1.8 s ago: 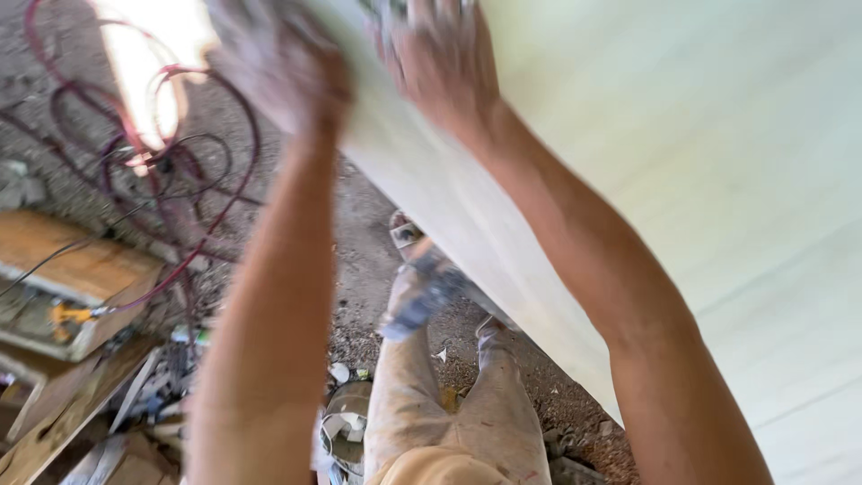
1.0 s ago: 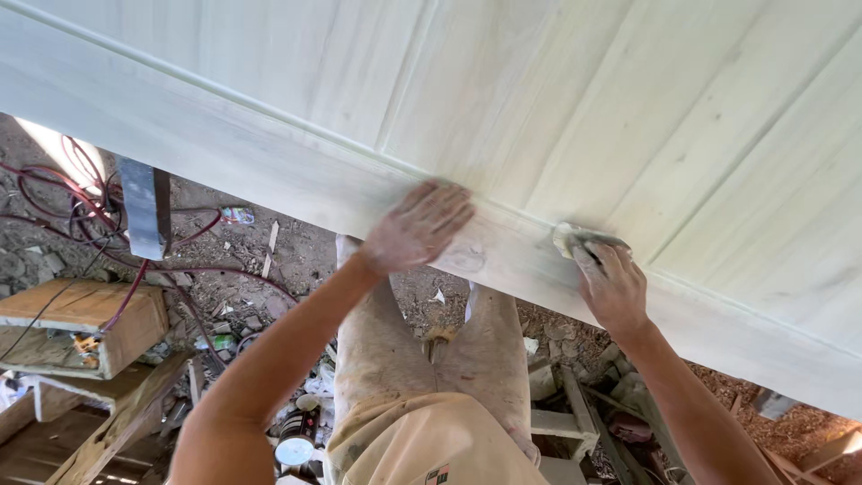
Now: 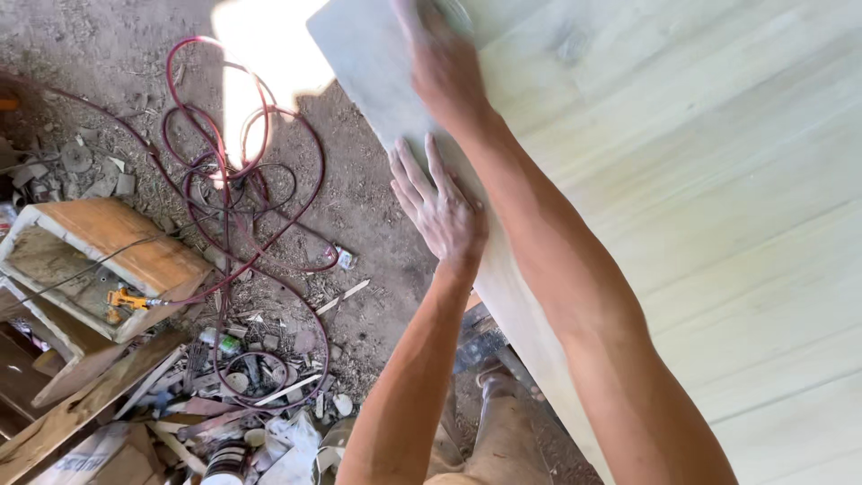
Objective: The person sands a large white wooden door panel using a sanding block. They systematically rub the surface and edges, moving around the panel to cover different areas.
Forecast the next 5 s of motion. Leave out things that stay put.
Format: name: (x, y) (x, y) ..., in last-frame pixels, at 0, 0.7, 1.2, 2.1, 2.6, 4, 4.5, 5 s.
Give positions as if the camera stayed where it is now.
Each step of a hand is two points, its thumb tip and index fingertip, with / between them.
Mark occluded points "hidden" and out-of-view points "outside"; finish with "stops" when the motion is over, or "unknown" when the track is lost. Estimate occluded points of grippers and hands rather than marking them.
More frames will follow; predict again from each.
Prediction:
small pale sanding block: (451, 16) (641, 439) outside outside (600, 345) outside outside outside
right hand: (427, 46)/outside (624, 447)/(628, 430) outside (426, 32)/outside (549, 327)/(554, 296) outside outside outside

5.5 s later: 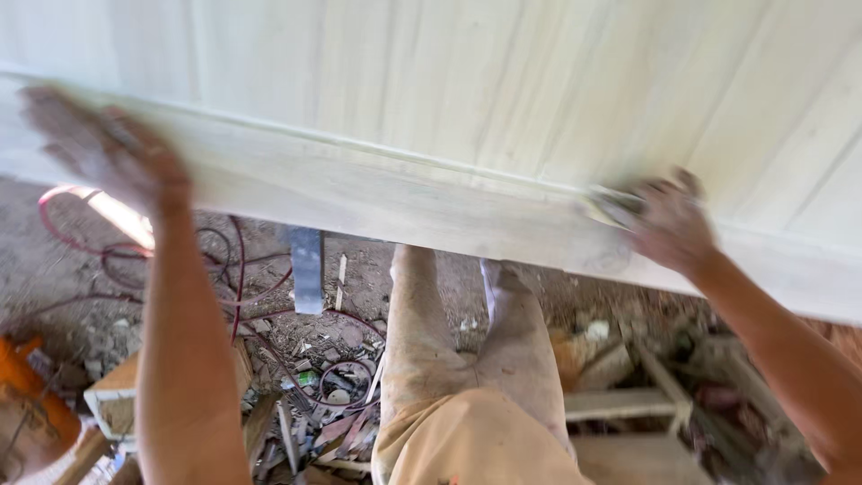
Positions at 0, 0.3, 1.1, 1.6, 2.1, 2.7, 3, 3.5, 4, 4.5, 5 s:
small pale sanding block: (620, 205) (477, 172) outside outside (734, 277) (546, 217) (559, 203) (569, 200) (806, 227) (861, 249) outside
left hand: (108, 109)/(44, 94) (167, 115)/(102, 92) outside outside (199, 159)/(185, 114) (514, 226)/(558, 216) (539, 220)/(575, 214) (557, 220)/(584, 206) (738, 254)/(764, 246) (842, 261)/(854, 252) outside
right hand: (598, 224)/(584, 193) (479, 193)/(458, 164) outside outside (709, 289)/(712, 254) (682, 247)/(678, 246) (701, 234)/(729, 246) (735, 261)/(740, 266) (778, 282)/(766, 285) (821, 310)/(824, 319) (836, 311)/(831, 319)

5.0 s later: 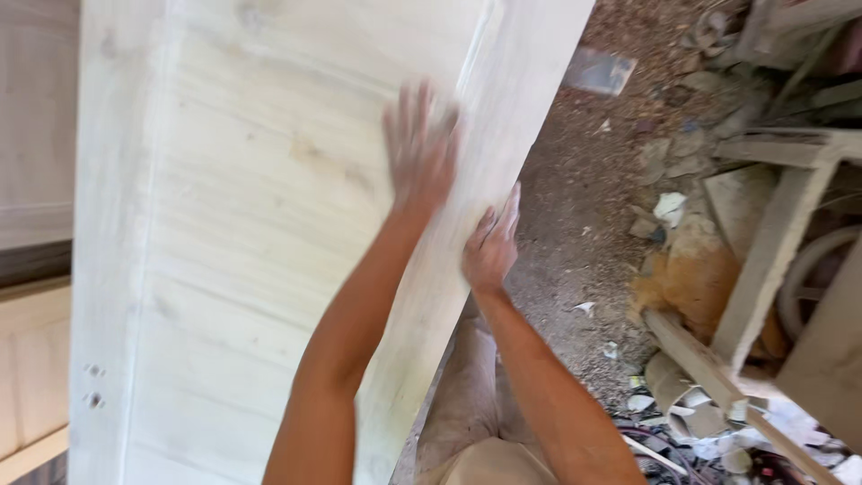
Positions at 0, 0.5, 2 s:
small pale sanding block: (442, 121) (430, 176) outside
left hand: (453, 142)/(452, 119) (448, 197)/(446, 167) outside
right hand: (490, 214)/(519, 190) (496, 242)/(523, 222) (581, 61)/(579, 65)

